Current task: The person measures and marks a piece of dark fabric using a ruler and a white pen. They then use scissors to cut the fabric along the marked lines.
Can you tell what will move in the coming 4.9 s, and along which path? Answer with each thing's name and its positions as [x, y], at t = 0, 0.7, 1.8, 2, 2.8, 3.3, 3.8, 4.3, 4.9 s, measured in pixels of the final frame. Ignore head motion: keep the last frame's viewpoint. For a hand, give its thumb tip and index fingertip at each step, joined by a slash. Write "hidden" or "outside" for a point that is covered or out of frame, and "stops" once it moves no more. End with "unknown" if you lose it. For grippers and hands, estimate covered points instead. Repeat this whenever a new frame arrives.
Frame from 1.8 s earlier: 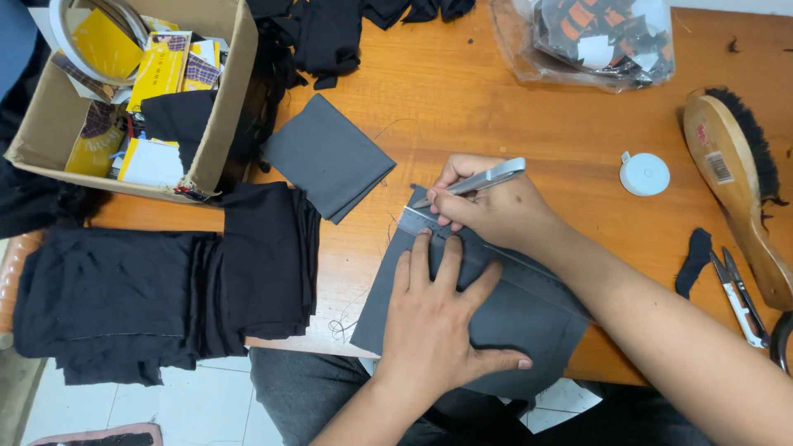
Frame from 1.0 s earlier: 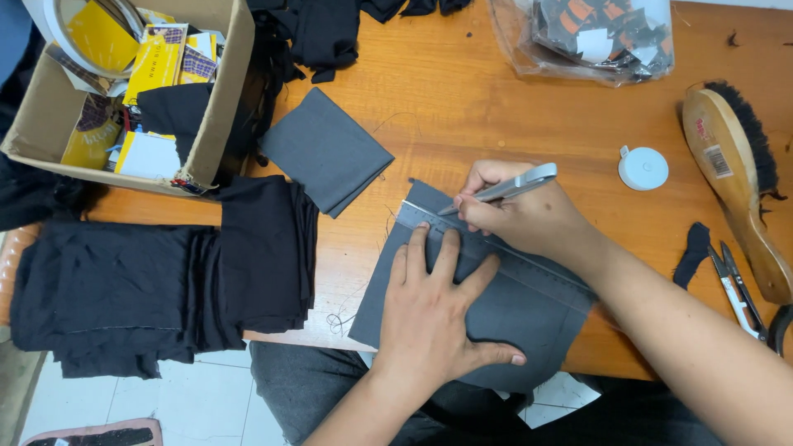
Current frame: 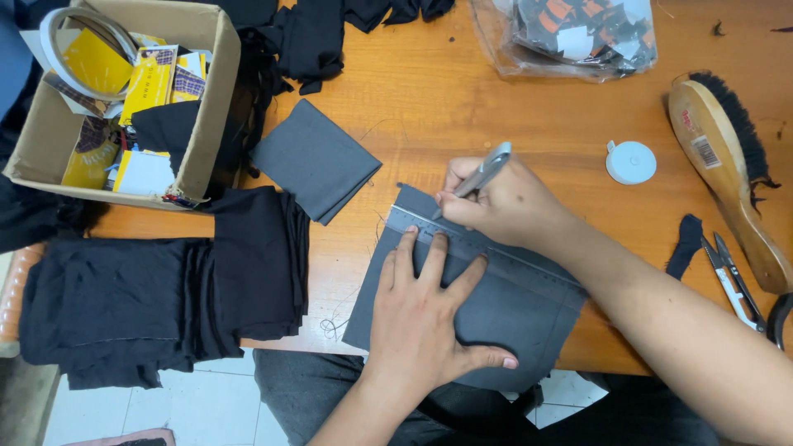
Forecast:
dark grey marked fabric piece: [471, 300] [468, 301] [476, 303] [472, 299] [462, 304] [436, 317] [432, 289] [443, 298] [431, 302]
clear plastic ruler: [508, 265] [504, 266] [523, 273] [517, 271] [489, 263] [522, 240] [581, 225] [601, 228] [605, 246]
white pen: [475, 181] [466, 180] [613, 239] [570, 217] [420, 155] [575, 256] [625, 303] [595, 294] [592, 291]
left hand: [520, 365]/[482, 258] [518, 362]/[480, 259] [520, 360]/[486, 257] [518, 358]/[483, 257] [506, 359]/[479, 259] [475, 400]/[417, 286] [421, 273]/[429, 224] [486, 438]/[451, 425] [387, 384]/[384, 390]
right hand: [443, 202]/[458, 212] [434, 200]/[447, 208] [568, 254]/[592, 271] [528, 236]/[556, 251] [381, 165]/[392, 179] [550, 253]/[541, 227] [600, 300]/[598, 282] [625, 304]/[590, 268] [561, 398]/[539, 353]

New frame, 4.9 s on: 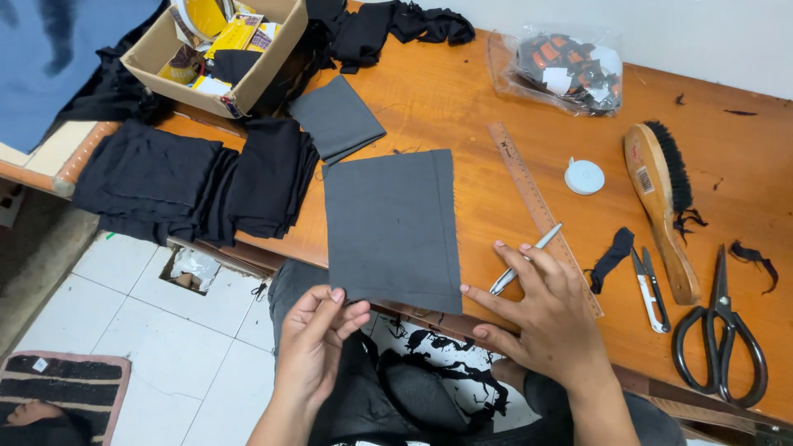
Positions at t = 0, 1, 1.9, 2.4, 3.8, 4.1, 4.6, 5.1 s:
dark grey marked fabric piece: [392, 230] [387, 242] [391, 242] [389, 243] [413, 299] [399, 285] [393, 299] [395, 293]
small black and white thread snips: [650, 290] [650, 290] [659, 289] [686, 323] [489, 363] [522, 331] [438, 210] [439, 151]
left hand: [339, 294]/[336, 298] [387, 338]/[383, 314] [421, 314]/[436, 339] [410, 317]/[411, 342] [369, 355]/[352, 379] [328, 326]/[340, 324] [328, 334]/[333, 337] [331, 340]/[316, 373]
right hand: [474, 326]/[467, 291] [545, 327]/[545, 282] [637, 309]/[660, 287] [681, 343]/[688, 336] [439, 367]/[463, 379] [476, 324]/[477, 343] [413, 221]/[398, 239] [417, 157]/[428, 169]

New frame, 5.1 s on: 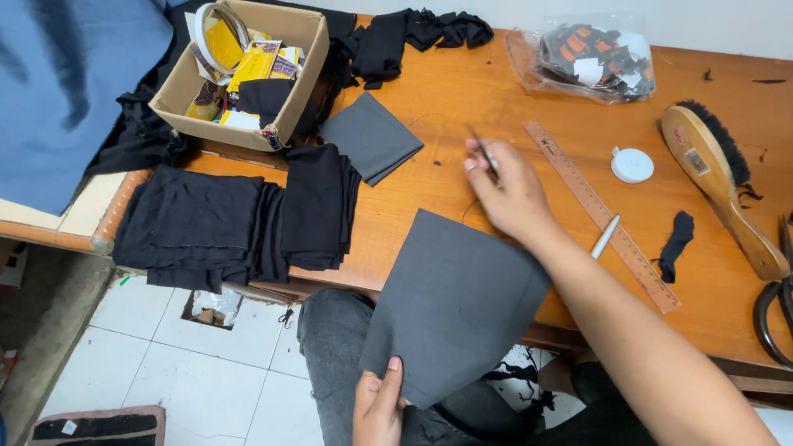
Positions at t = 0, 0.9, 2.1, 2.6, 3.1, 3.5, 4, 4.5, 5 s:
dark grey marked fabric piece: [452, 304] [432, 315] hidden hidden [336, 351] [466, 275] [464, 293] [472, 272] [473, 266]
small black and white thread snips: [484, 155] [521, 195] [507, 199] [519, 186] [511, 402] [555, 406] [556, 386] [575, 390] [558, 416]
thin frayed fabric strip: [477, 206] [498, 256] [470, 276] [482, 258] hidden hidden hidden hidden hidden
left hand: [394, 360]/[385, 397] [360, 363]/[358, 344] unknown
right hand: [470, 165]/[483, 175] [501, 245]/[532, 212] [494, 260]/[517, 216] [488, 224]/[512, 205] [517, 380]/[509, 382] [521, 392]/[553, 406] [505, 378]/[541, 396] [593, 380]/[550, 385] [567, 400]/[535, 416]

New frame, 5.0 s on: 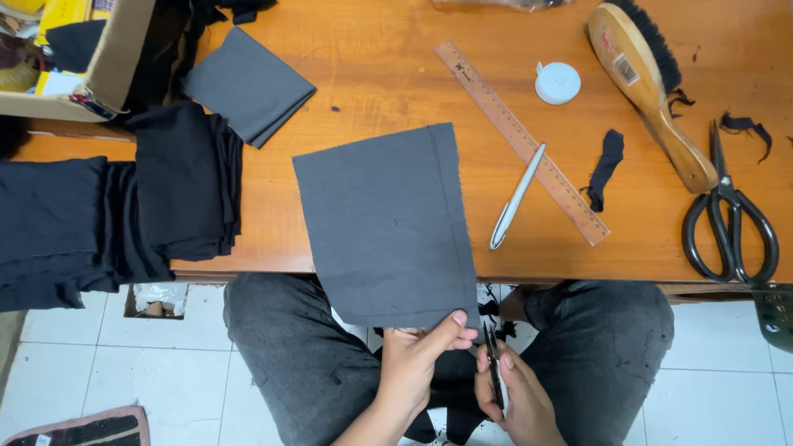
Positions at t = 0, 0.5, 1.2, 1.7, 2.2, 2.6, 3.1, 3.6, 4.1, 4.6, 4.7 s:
small black and white thread snips: [494, 368] [480, 368] stops
left hand: [462, 312]/[462, 314] [449, 313]/[467, 340] [452, 320]/[461, 350] [462, 326]/[463, 355] [463, 326]/[468, 348] [462, 327]/[466, 355] [462, 327]/[465, 363] [461, 326]/[466, 361] [462, 327]/[468, 342] stops
right hand: [502, 351]/[474, 371] [487, 351]/[467, 381] [485, 347]/[470, 385] [486, 348]/[471, 386] [485, 348]/[471, 385] [484, 349]/[470, 385] [483, 348]/[470, 383] [483, 345]/[469, 382] [486, 348]/[469, 386] stops

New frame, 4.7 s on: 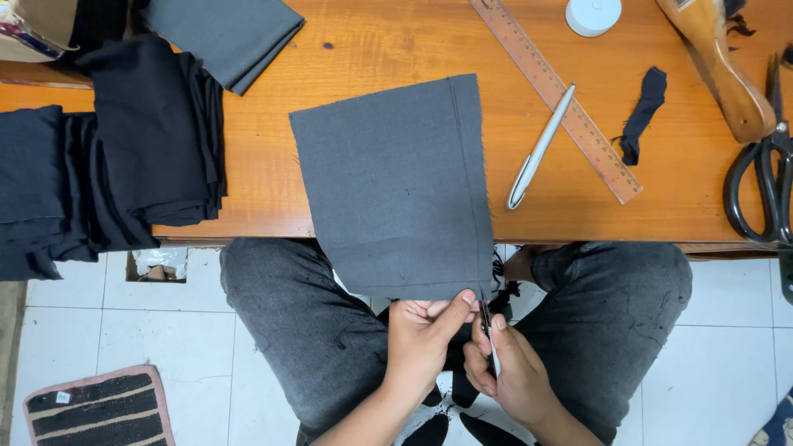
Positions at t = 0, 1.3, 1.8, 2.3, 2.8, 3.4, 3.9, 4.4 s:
left hand: [471, 294]/[479, 307] [473, 295]/[476, 331] [473, 297]/[478, 335] [473, 296]/[479, 337] [474, 298]/[482, 337] [474, 298]/[480, 338] stops

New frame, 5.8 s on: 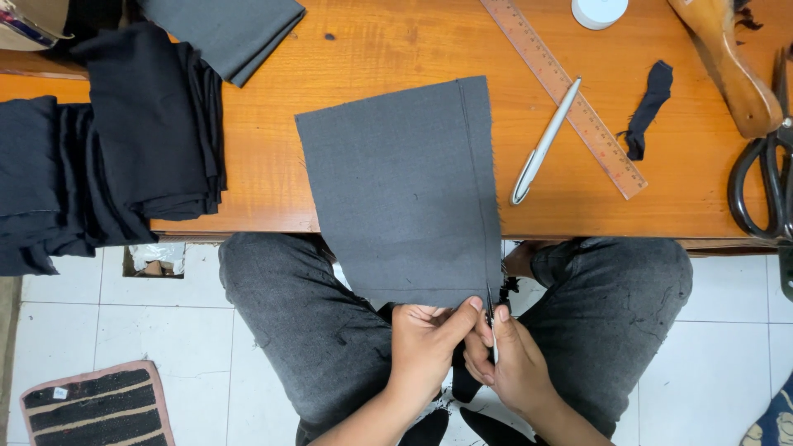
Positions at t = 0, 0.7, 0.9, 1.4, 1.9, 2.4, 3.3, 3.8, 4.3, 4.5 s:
left hand: [481, 296]/[488, 334] [482, 300]/[490, 336] [481, 300]/[490, 334] [484, 302]/[491, 334] [465, 296]/[464, 331] [473, 298]/[469, 315] [469, 298]/[453, 310] [472, 298]/[460, 316] [473, 299]/[453, 326] [475, 300]/[466, 329]
right hand: [500, 308]/[483, 348] [501, 306]/[487, 366] [501, 305]/[487, 366] [502, 303]/[488, 367] [504, 303]/[486, 347] stops

